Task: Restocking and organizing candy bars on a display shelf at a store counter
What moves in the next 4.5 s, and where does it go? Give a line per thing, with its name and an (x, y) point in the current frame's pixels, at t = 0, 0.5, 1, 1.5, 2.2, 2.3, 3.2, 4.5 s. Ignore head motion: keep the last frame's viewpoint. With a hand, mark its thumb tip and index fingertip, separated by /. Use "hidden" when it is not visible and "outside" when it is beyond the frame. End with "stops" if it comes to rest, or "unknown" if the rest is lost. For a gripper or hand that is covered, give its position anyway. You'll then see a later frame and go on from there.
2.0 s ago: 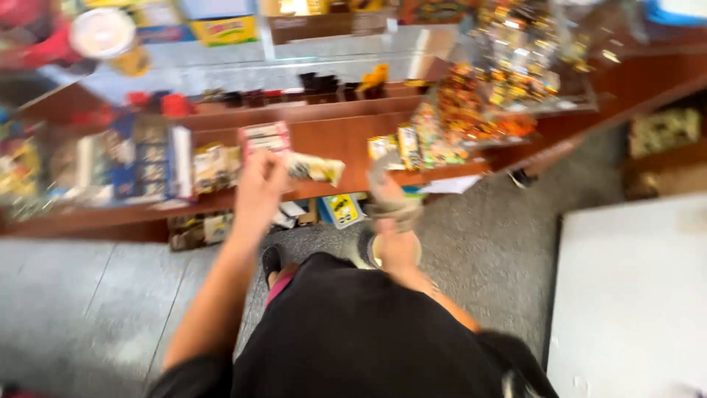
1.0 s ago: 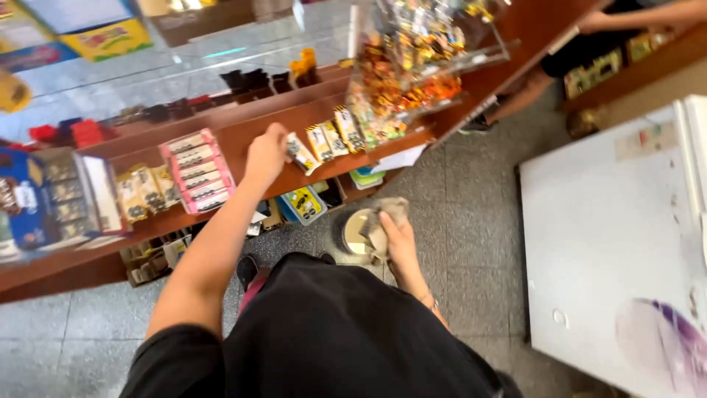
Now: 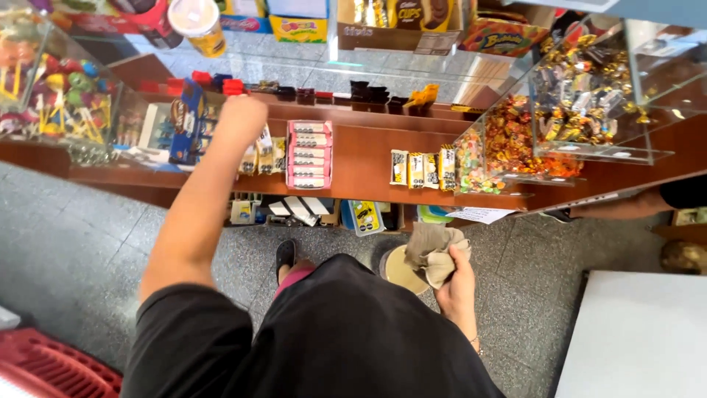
beige cleaning cloth: (434, 252) (412, 224) (447, 256) (459, 288) (448, 251) (441, 255) (428, 226) (441, 250)
yellow and white candy bar: (264, 142) (400, 205) (410, 198) (425, 167) (412, 170) (412, 170) (412, 170) hidden
yellow and white candy bar: hidden hidden hidden hidden (274, 154) (272, 141) (402, 186) (430, 168)
cream and black candy bar: hidden hidden hidden hidden hidden hidden (276, 153) (263, 141)
left hand: (257, 113)/(256, 121) (403, 212)/(414, 203) (402, 178)/(401, 184) (424, 157)/(427, 154) (270, 126)/(272, 130) (264, 120)/(264, 125) (387, 177)/(386, 174) (257, 112)/(259, 114)
right hand: (451, 247)/(448, 242) (403, 217)/(409, 193) (451, 249)/(442, 247) (470, 286)/(466, 280) (459, 248)/(457, 240) (456, 251)/(454, 244) (436, 221)/(438, 214) (463, 241)/(456, 235)

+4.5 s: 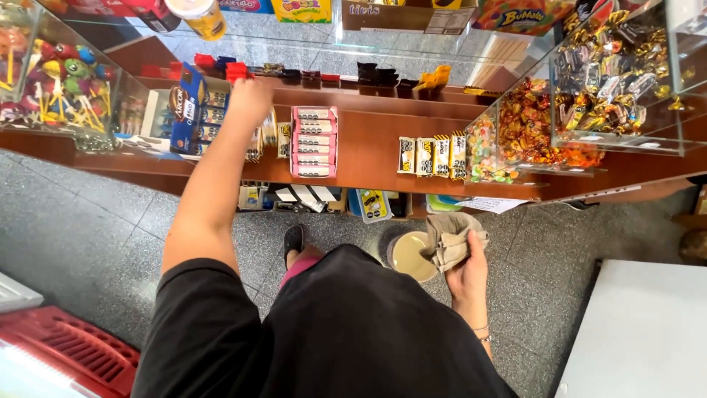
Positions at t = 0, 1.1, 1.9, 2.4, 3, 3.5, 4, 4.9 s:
beige cleaning cloth: (451, 240) (442, 228) (469, 269) (454, 245) (468, 226) (442, 218) (448, 250) (451, 238)
cream and black candy bar: (268, 127) (428, 174) (407, 154) stops
yellow and white candy bar: (253, 140) (253, 140) (253, 140) (254, 150) (378, 134) (417, 212) (441, 150) (442, 151)
left hand: (262, 97)/(264, 98) (415, 158)/(414, 159) (400, 143)/(410, 132) (260, 107)/(261, 113) (355, 147)/(358, 138) (399, 202)/(401, 200) (440, 132)/(442, 127) (262, 103)/(258, 110)
right hand: (473, 231)/(466, 224) (445, 226)/(448, 211) (488, 262)/(478, 261) (466, 236)/(462, 234) (466, 232)/(477, 224) (438, 220)/(439, 204) (455, 245)/(454, 236) (467, 227)/(462, 226)

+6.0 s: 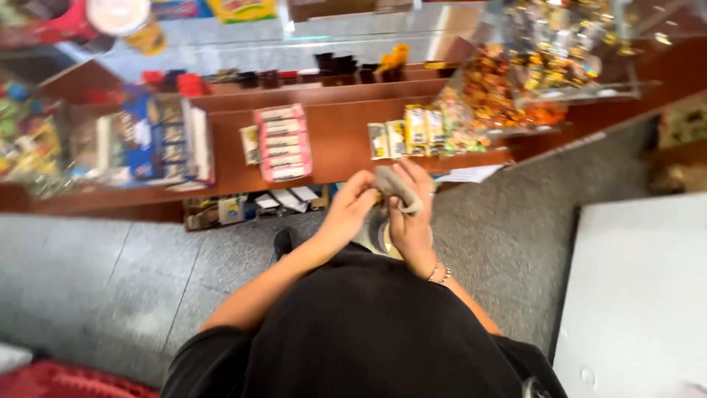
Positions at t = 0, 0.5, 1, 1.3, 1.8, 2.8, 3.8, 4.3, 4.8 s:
beige cleaning cloth: (397, 189) (426, 196) (464, 215) (463, 216) (449, 208) (444, 205) (418, 231) (429, 237) (384, 225)
pink box of candy bars: (283, 143) (283, 143) (283, 143) (283, 143) (283, 143) (283, 143) (283, 143) (266, 144) (234, 152)
yellow and white candy bar: (377, 196) (399, 195) (403, 134) stops
cream and black candy bars: (250, 145) (250, 145) (250, 145) (250, 145) (258, 152) (245, 128) (383, 143) stops
left hand: (375, 192)/(385, 184) (391, 194)/(387, 184) (394, 131)/(398, 115) (393, 138)/(396, 125) (249, 128)/(254, 133) (232, 120)/(229, 121) (383, 119)/(382, 119) (300, 142)/(302, 129) (323, 175)/(322, 164)
right hand: (394, 198)/(395, 165) (426, 195)/(429, 187) (467, 210)/(471, 205) (478, 206)/(468, 202) (471, 195)/(456, 185) (462, 197)/(446, 187) (426, 241)/(420, 217) (439, 228)/(438, 222) (386, 222)/(395, 205)

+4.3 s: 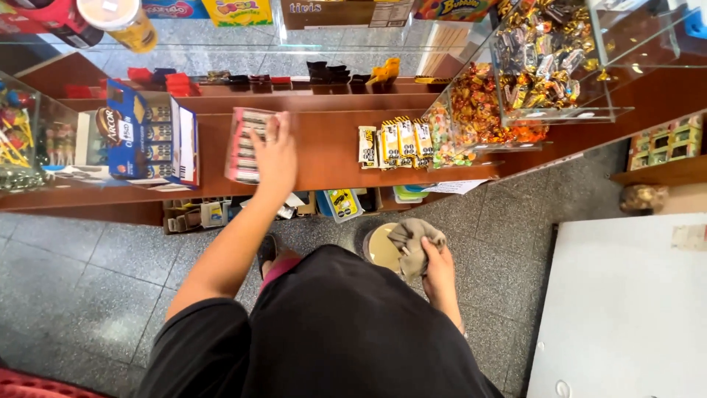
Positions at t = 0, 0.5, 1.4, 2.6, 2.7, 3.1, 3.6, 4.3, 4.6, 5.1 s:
beige cleaning cloth: (414, 244) (370, 232) (269, 156) (259, 164) stops
pink box of candy bars: (254, 146) (219, 153) stops
yellow and white candy bar: (390, 143) (390, 143) (390, 143) (390, 143) (390, 143) (390, 143) (390, 143) (401, 135) (398, 146) (348, 143)
cream and black candy bars: (368, 146) (368, 146) (368, 146) (365, 163) (380, 185) (404, 207) (414, 202) (413, 232) (419, 241) (418, 240)
left hand: (289, 146)/(291, 133) (310, 179)/(310, 169) (265, 175)/(267, 162) (364, 184)/(369, 125) (377, 205)/(384, 143) (400, 232)/(401, 164) (405, 222)/(421, 188) (417, 172)/(413, 126) (397, 150)/(410, 129) (338, 138)/(354, 134)
right hand: (424, 236)/(423, 230) (372, 229)/(381, 212) (314, 232)/(309, 220) (432, 256)/(422, 245) (425, 245)/(415, 234) (421, 200)/(405, 194) (423, 200)/(412, 191) (413, 237)/(404, 222) (419, 243)/(410, 227) (418, 243)/(410, 231)

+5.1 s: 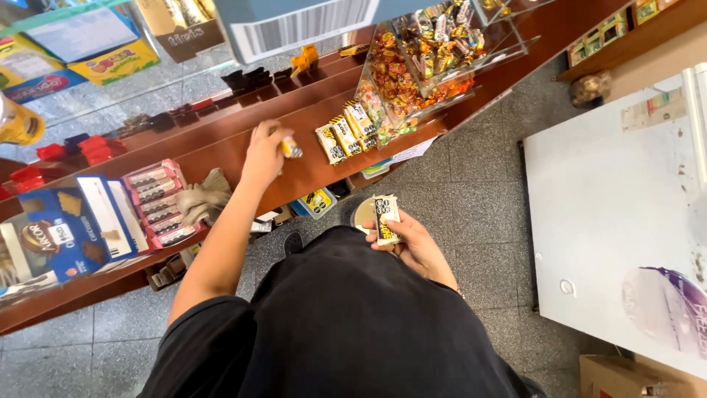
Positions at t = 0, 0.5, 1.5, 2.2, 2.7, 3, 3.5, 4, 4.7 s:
yellow and white candy bar: (289, 146) (251, 174) stops
cream and black candy bars: (387, 219) (382, 208) (381, 217) (393, 219) (392, 218) (394, 212) (394, 216) (398, 225) (382, 252)
yellow and white candy bar: hidden hidden (327, 136) (297, 152) stops
cream and black candy bar: hidden (346, 135) (346, 135) (346, 135) (347, 143) (369, 178) hidden hidden hidden
left hand: (278, 143)/(293, 133) (343, 144)/(313, 133) (358, 173)/(363, 150) (344, 163)/(344, 146) (351, 158)/(345, 113) (361, 199)/(384, 151) (369, 215)/(414, 202) (391, 240)/(412, 229) (360, 226)/(385, 233)
right hand: (388, 223)/(377, 213) (384, 210)/(371, 195) (384, 219)/(370, 208) (397, 221)/(387, 212) (396, 218)/(386, 205) (397, 211)/(386, 200) (396, 206)/(383, 198) (393, 220)/(386, 217) (387, 274)/(373, 243)

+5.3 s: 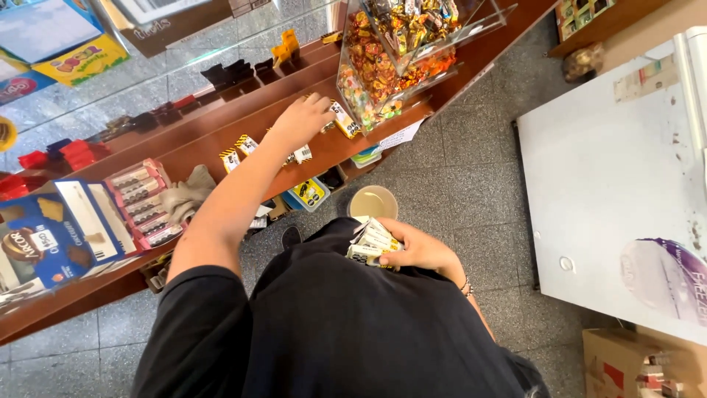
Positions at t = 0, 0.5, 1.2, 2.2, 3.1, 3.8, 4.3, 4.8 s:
cream and black candy bars: (373, 243) (375, 202) (400, 238) (313, 322) (287, 340) (330, 274) (336, 217) (352, 214)
left hand: (322, 119)/(326, 121) (348, 198)/(361, 166) (412, 265)/(414, 203) (328, 343)/(322, 294) (256, 380)/(258, 295) (339, 278)/(327, 254) (356, 259)/(367, 236) (365, 228)/(363, 209)
right hand: (378, 261)/(362, 224) (379, 219)/(374, 188) (408, 265)/(388, 240) (327, 341)/(309, 301) (291, 370)/(285, 355) (339, 257)/(321, 244) (351, 220)/(348, 224) (369, 201)/(361, 218)

